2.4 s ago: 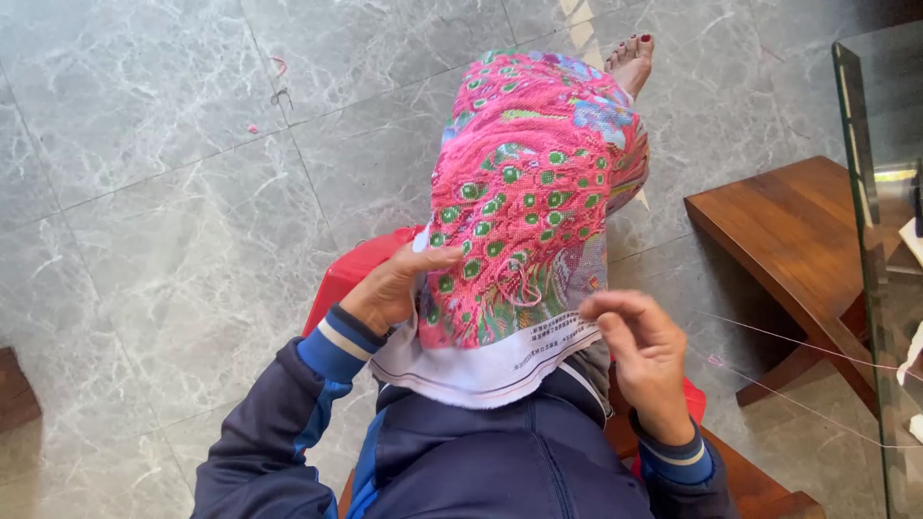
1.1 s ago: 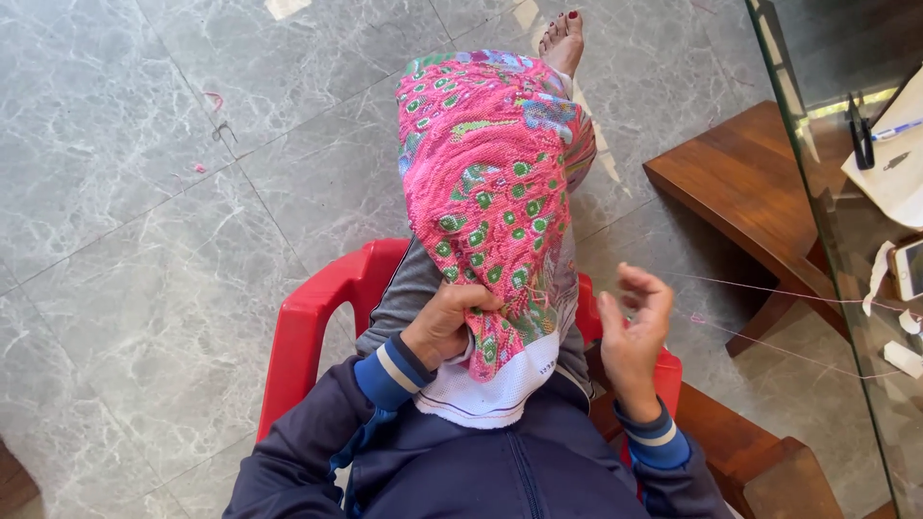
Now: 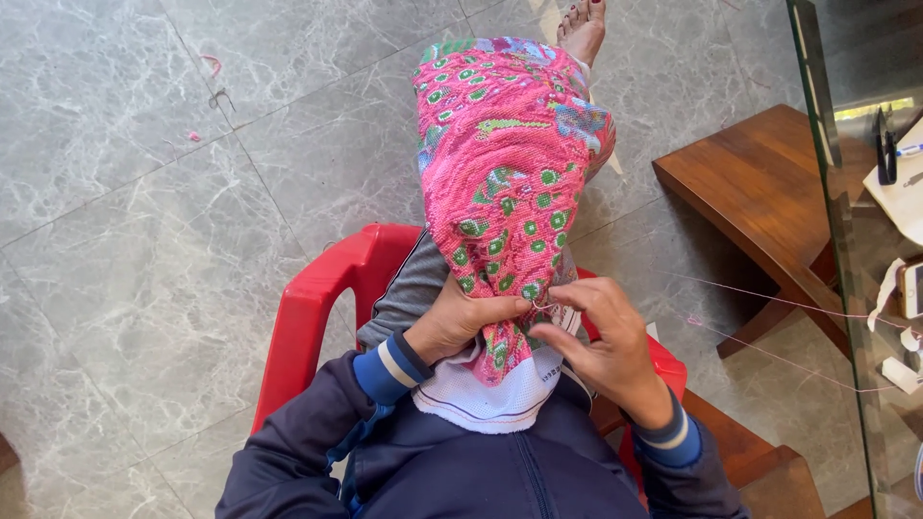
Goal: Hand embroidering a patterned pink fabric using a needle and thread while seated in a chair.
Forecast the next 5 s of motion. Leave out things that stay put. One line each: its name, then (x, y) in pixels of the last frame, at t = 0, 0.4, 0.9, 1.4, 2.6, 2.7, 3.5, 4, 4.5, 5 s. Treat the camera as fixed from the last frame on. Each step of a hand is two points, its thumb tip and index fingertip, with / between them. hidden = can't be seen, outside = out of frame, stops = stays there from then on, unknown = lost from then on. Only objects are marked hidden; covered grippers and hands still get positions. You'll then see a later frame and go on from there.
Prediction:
pink patterned embroidery fabric: (505, 216) (502, 213) (499, 215) (502, 214) (490, 207) stops
needle with pink thread: (544, 306) (525, 290) (584, 272) (522, 287) (516, 296) (513, 298) (506, 295) (509, 296) (510, 296) (528, 296)
left hand: (534, 301)/(527, 248) (531, 301)/(519, 254) (527, 296)/(516, 247) (530, 302)/(523, 256) (500, 302)/(497, 258) (499, 301)/(497, 260) (499, 297)/(495, 255) (502, 303)/(498, 258) (506, 304)/(503, 259) (502, 314)/(502, 262)
right hand: (534, 323)/(551, 289) (530, 292)/(529, 280) (592, 278)/(594, 256) (524, 277)/(530, 281) (532, 306)/(516, 301) (525, 306)/(511, 298) (529, 311)/(511, 296) (533, 306)/(515, 298) (523, 296)/(511, 291) (538, 302)/(534, 285)

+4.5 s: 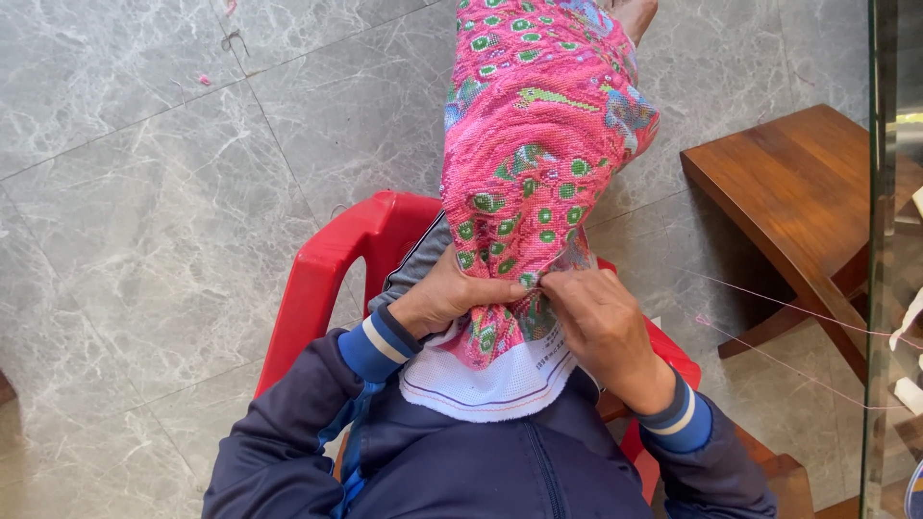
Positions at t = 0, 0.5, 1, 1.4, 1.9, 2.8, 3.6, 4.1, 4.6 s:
pink patterned embroidery fabric: (525, 190) (527, 191) (525, 192) (526, 194) (525, 196) (531, 192) (535, 194) (547, 196) (549, 198)
needle with pink thread: (537, 285) (555, 287) (569, 281) (524, 306) (535, 302) (553, 295) (558, 294) (587, 290) (592, 292)
left hand: (533, 294)/(534, 246) (528, 304)/(532, 250) (527, 303)/(531, 246) (522, 300)/(527, 250) (526, 287)/(534, 238) (539, 290)/(540, 245) (554, 287)/(549, 241) (583, 283)/(573, 242) (588, 277)/(578, 244)
right hand: (549, 287)/(537, 281) (565, 294)/(563, 276) (577, 279)/(579, 262) (520, 330)/(518, 320) unknown

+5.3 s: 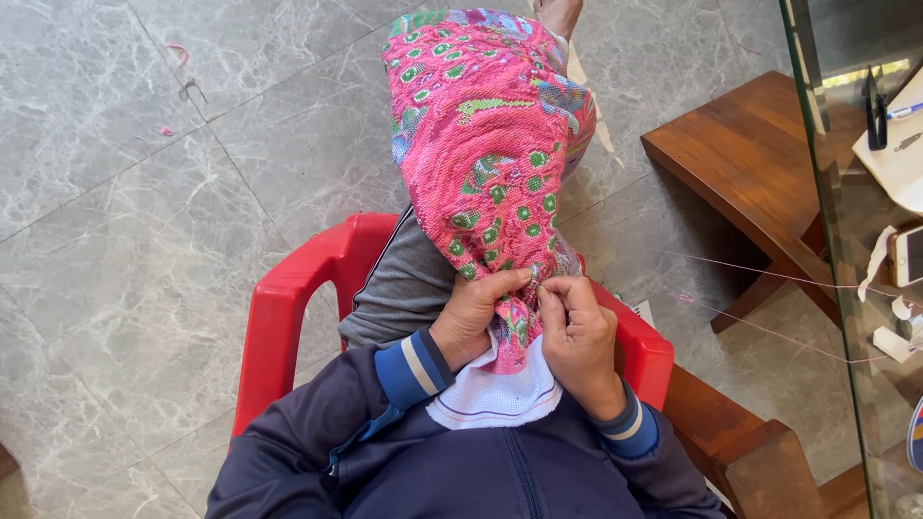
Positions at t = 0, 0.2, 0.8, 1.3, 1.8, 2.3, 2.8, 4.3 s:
pink patterned embroidery fabric: (490, 198) (491, 197) (491, 199) (477, 203) (468, 195) stops
needle with pink thread: (538, 284) (538, 282) (534, 283) (522, 299) (498, 289) (482, 282) (571, 183) (483, 286)
left hand: (534, 273)/(526, 245) (534, 271)/(524, 242) (530, 274)/(520, 242) (508, 292)/(499, 248) (490, 301)/(484, 254) (488, 296)/(483, 245) (466, 303)/(475, 249) (475, 289)/(473, 248)
right hand: (548, 289)/(543, 290) (547, 288)/(541, 291) (543, 288)/(539, 290) (527, 300)/(545, 266) (492, 298)/(503, 264) (486, 272)/(489, 272) (672, 104)/(679, 113) (504, 301)/(489, 289)

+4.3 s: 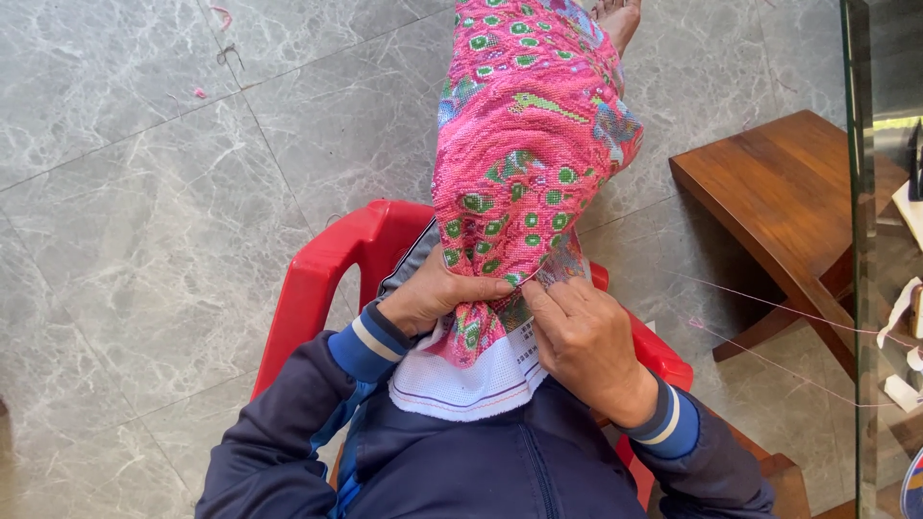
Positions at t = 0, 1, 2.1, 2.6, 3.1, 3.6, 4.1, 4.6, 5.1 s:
needle with pink thread: (521, 285) (528, 287) (656, 437) (536, 298) (533, 298) (531, 297) (531, 296) (534, 296) (526, 288)
left hand: (516, 287)/(517, 246) (518, 296)/(521, 251) (525, 287)/(525, 252) (527, 298)/(528, 251) (528, 295)/(528, 251) (528, 293)/(527, 249) (525, 289)/(525, 254) (531, 300)/(528, 255) (529, 300)/(525, 256)
right hand: (540, 302)/(527, 289) (536, 291)/(529, 286) (631, 425)/(622, 430) (550, 303)/(541, 299) (547, 305)/(539, 297) (547, 305)/(539, 296) (543, 300)/(537, 302) (537, 298)/(549, 276) (533, 293)/(534, 283)

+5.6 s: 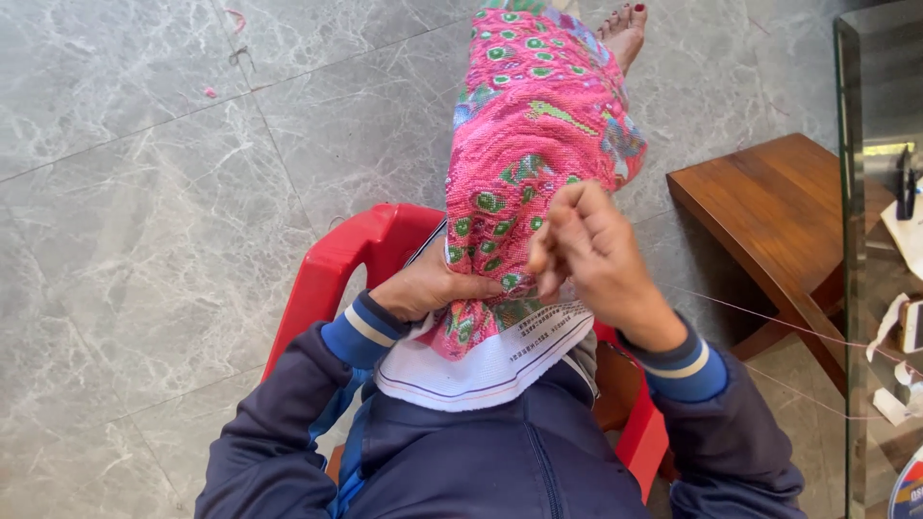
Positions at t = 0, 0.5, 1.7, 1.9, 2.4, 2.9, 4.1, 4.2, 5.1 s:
needle with pink thread: (537, 267) (655, 177) (778, 196) (646, 248) (527, 287) (523, 288) (542, 284) (530, 294) (602, 301)
right hand: (564, 206)/(559, 216) (760, 122)/(766, 134) outside (680, 239)/(678, 244) (542, 301)/(531, 290) (540, 300)/(528, 291) (546, 298)/(543, 288) (539, 298)/(534, 291) (697, 282)/(684, 281)

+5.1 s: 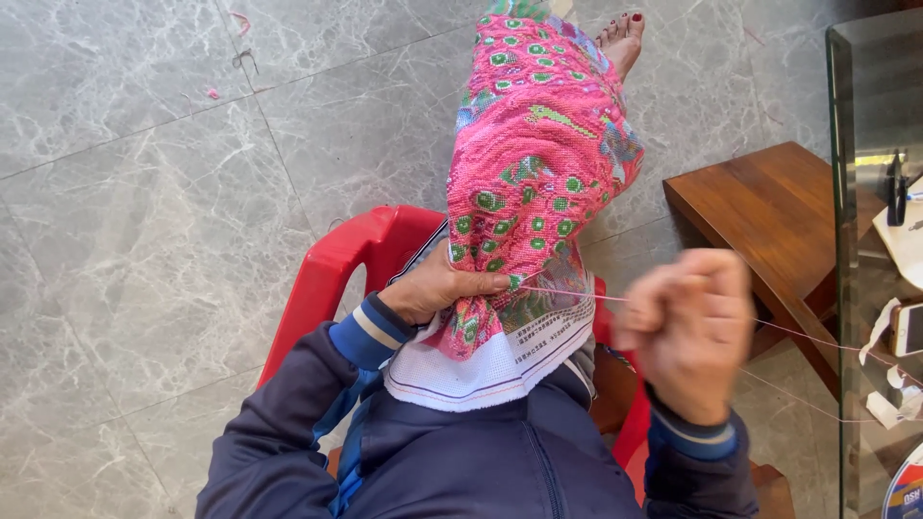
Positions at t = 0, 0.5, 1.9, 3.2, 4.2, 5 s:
pink patterned embroidery fabric: (522, 205) (524, 203) (527, 201) (541, 207) (523, 200) (521, 197)
needle with pink thread: (603, 298) (735, 308) (530, 290) (591, 292) (544, 295) (547, 254)
left hand: (519, 280)/(521, 243) (511, 289)/(523, 244) (528, 288)/(528, 243) (569, 288)/(577, 276) (524, 284)/(523, 238) (513, 293)/(516, 237)
right hand: (696, 279)/(684, 279) (916, 354)/(838, 365) (546, 301)/(534, 293) (593, 303)/(596, 302) (537, 314)/(560, 276) (554, 242)/(556, 254)

